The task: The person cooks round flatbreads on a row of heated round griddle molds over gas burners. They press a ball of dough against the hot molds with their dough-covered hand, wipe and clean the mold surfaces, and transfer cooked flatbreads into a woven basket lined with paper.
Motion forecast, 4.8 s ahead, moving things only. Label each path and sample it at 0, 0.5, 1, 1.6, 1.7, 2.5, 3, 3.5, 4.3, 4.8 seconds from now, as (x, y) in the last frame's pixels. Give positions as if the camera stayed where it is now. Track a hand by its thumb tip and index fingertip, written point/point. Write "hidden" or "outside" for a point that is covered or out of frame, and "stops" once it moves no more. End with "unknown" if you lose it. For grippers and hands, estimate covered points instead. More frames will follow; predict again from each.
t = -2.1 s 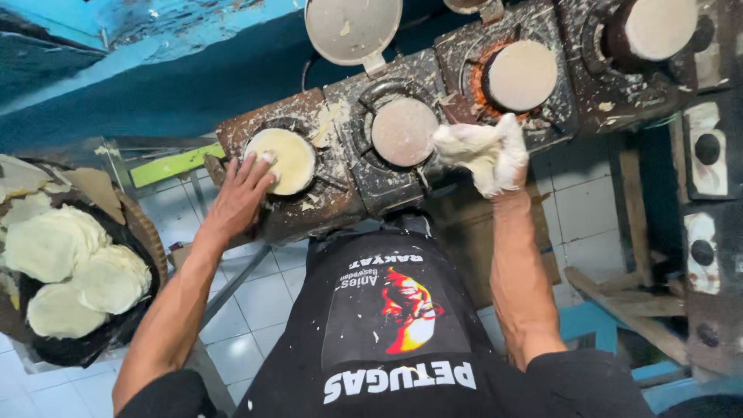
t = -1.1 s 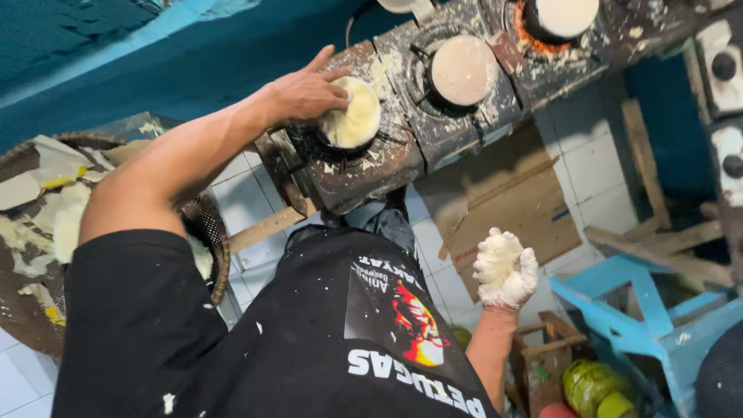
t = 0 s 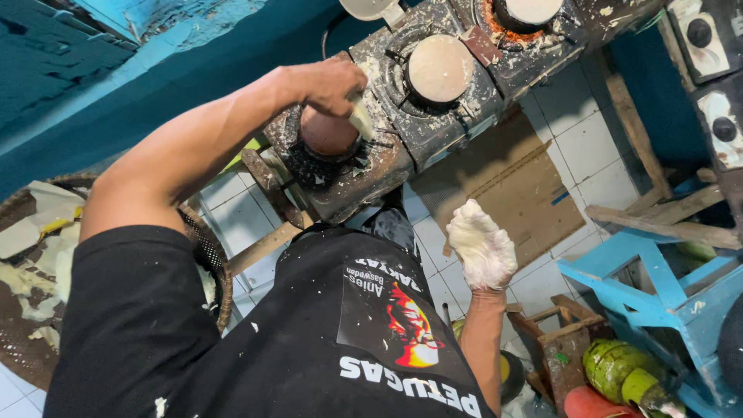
ball of white dough: (474, 236) (471, 194) (417, 158) (387, 159) (385, 169) (321, 110) (313, 146) (344, 109) (359, 90) (344, 73)
stack of round flatbreads: (359, 116) (333, 138) (94, 288) (134, 327) (133, 328) (120, 346) stops
left hand: (346, 107)/(353, 98) (289, 148)/(303, 135) (71, 337)/(69, 309) (138, 357)/(116, 370) (142, 351)/(115, 364) (273, 174)/(296, 161) (269, 173)/(289, 153) (268, 177)/(288, 160) (268, 181)/(284, 168) (274, 195)/(281, 183)
right hand: (507, 234)/(477, 209) (519, 193)/(488, 181) (439, 125)/(410, 132) (398, 126)/(378, 136) (395, 134)/(372, 149) (316, 135)/(316, 128) (307, 151)/(297, 128) (324, 118)/(327, 99) (379, 55)/(354, 67) (358, 38)/(336, 55)

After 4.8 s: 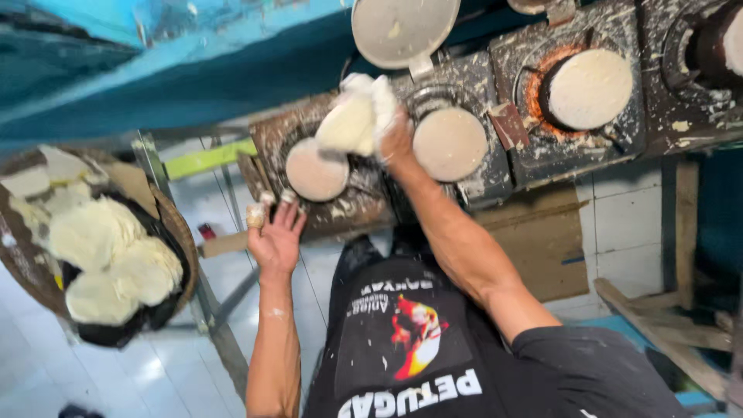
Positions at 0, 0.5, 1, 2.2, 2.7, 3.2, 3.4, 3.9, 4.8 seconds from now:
ball of white dough: (349, 123) (599, 308) outside outside outside outside outside outside outside
left hand: (254, 216)/(269, 199) (505, 368)/(525, 357) outside (669, 383)/(660, 362) outside outside outside outside outside
right hand: (371, 96)/(350, 99) (657, 298)/(601, 284) outside outside outside outside outside outside outside

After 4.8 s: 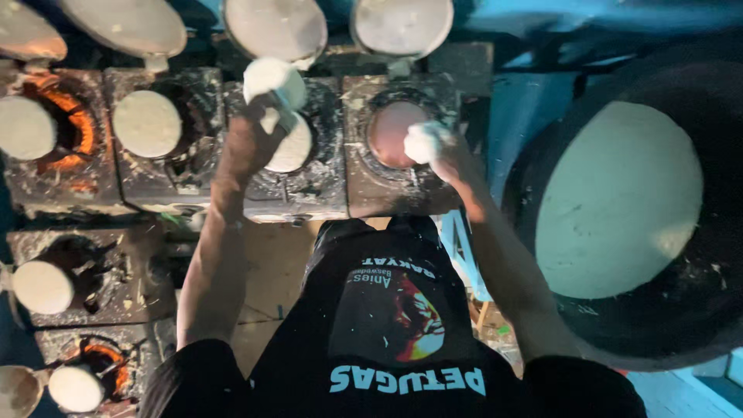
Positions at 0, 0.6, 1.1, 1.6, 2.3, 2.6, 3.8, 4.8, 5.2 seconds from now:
ball of white dough: (425, 143) (409, 118) (403, 130) (402, 128) (478, 109) (481, 151) (287, 128) (275, 133) (267, 132)
stack of round flatbreads: (275, 86) (281, 138) (283, 138) (281, 137) (279, 140) (280, 140) (146, 124) (135, 119) (134, 117)
left hand: (290, 125)/(280, 111) (290, 174)/(287, 155) (302, 169)/(293, 147) (298, 170)/(291, 146) (295, 186)/(283, 154) (294, 178)/(286, 155) (166, 163)/(161, 137) (172, 146)/(153, 119) (169, 140)/(155, 119)
right hand: (412, 144)/(411, 131) (383, 137)/(387, 124) (376, 158)/(381, 141) (389, 144)/(398, 122) (516, 99)/(474, 91) (527, 140)/(495, 128) (262, 141)/(271, 125) (254, 144)/(268, 120) (251, 149)/(264, 118)

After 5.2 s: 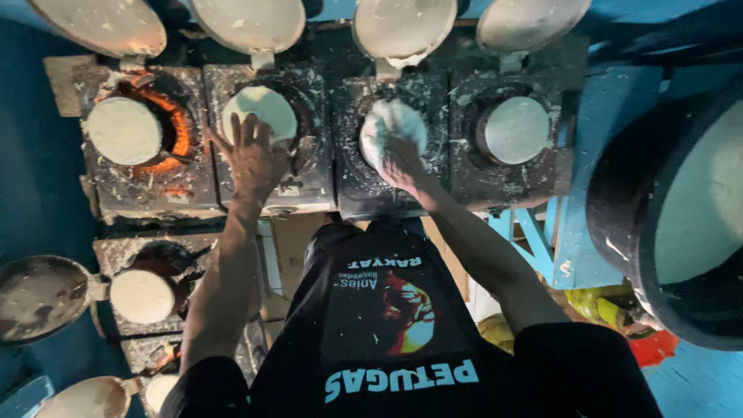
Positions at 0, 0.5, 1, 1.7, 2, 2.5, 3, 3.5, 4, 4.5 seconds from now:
ball of white dough: (392, 130) (436, 120) (457, 76) (245, 101) (262, 102) (267, 87) (267, 100) (295, 83) (260, 71) (206, 108)
stack of round flatbreads: (260, 117) (260, 120) (258, 120) (92, 288) (120, 301) (134, 295) (132, 294) (112, 294) stops
left hand: (284, 140)/(271, 118) (290, 158)/(267, 121) (278, 147)/(268, 118) (117, 289)/(96, 280) (153, 305)/(134, 297) (182, 309)/(159, 294) (174, 309)/(137, 296) (154, 240)/(133, 225) (144, 155)/(122, 122) (155, 132)/(112, 114)
right hand: (379, 148)/(386, 115) (464, 103)/(445, 97) (484, 70)/(458, 67) (235, 128)/(237, 111) (247, 123)/(260, 104) (240, 111)/(252, 90) (243, 107)/(253, 84) (292, 56)/(285, 61) (278, 29)/(256, 39) (216, 74)/(199, 97)

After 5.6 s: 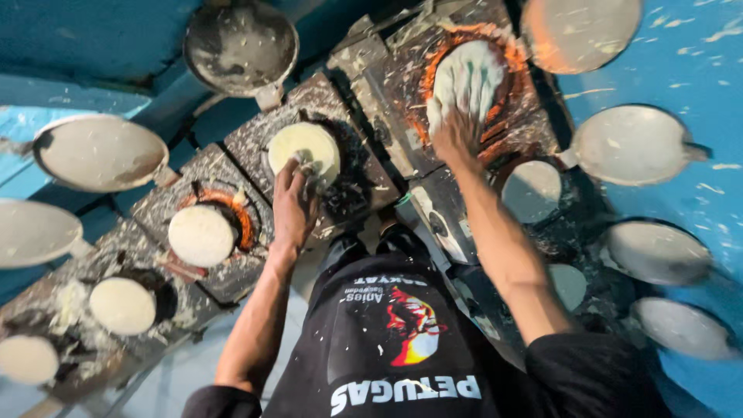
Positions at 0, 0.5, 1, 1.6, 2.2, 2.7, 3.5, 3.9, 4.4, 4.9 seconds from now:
ball of white dough: (467, 81) (468, 76) (467, 70) (564, 70) (518, 110) (310, 154) (291, 154) (307, 140) (284, 158) (327, 120)
stack of round flatbreads: (304, 157) (307, 157) (306, 156) (306, 158) (304, 153) (174, 194) (197, 228) stops
left hand: (314, 190)/(310, 166) (336, 195)/(323, 167) (320, 185)/(317, 160) (332, 196)/(317, 161) (311, 176)/(302, 148) (192, 231)/(178, 211) (224, 252)/(204, 232) (234, 262)/(214, 238) (230, 241)/(210, 232) (251, 230)/(204, 225)
right hand: (433, 99)/(446, 84) (432, 82)/(437, 60) (451, 66)/(456, 59) (586, 38)/(554, 28) (548, 65)/(518, 66) (297, 169)/(284, 159) (271, 167)/(258, 124) (281, 149)/(289, 107) (264, 165)/(265, 118) (345, 71)/(318, 57)

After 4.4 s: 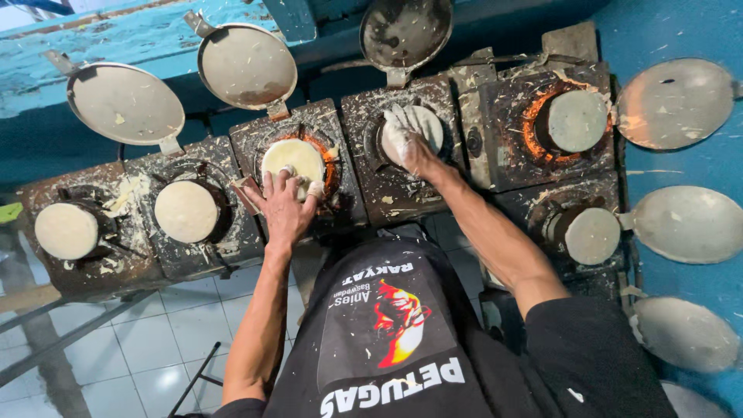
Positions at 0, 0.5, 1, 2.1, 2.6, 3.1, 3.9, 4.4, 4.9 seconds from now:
ball of white dough: (404, 131) (460, 111) (499, 76) (298, 161) (291, 171) (305, 150) (329, 124) (335, 162) (225, 213)
stack of round flatbreads: (293, 168) (292, 168) (292, 167) (189, 206) (192, 204) (186, 203) (188, 208) (191, 206) (10, 196)
left hand: (316, 191)/(301, 176) (334, 189)/(301, 167) (325, 185)/(305, 171) (206, 239)/(198, 222) (200, 232)/(191, 208) (225, 216)/(199, 208) (220, 227)/(202, 215) (215, 228)/(203, 215) (38, 233)/(25, 216)
right hand: (390, 130)/(400, 94) (507, 72)/(470, 60) (487, 69)/(473, 65) (279, 170)/(282, 143) (278, 175)/(263, 165) (280, 154)/(281, 140) (338, 99)/(313, 121) (350, 133)/(327, 143) (217, 214)/(215, 207)

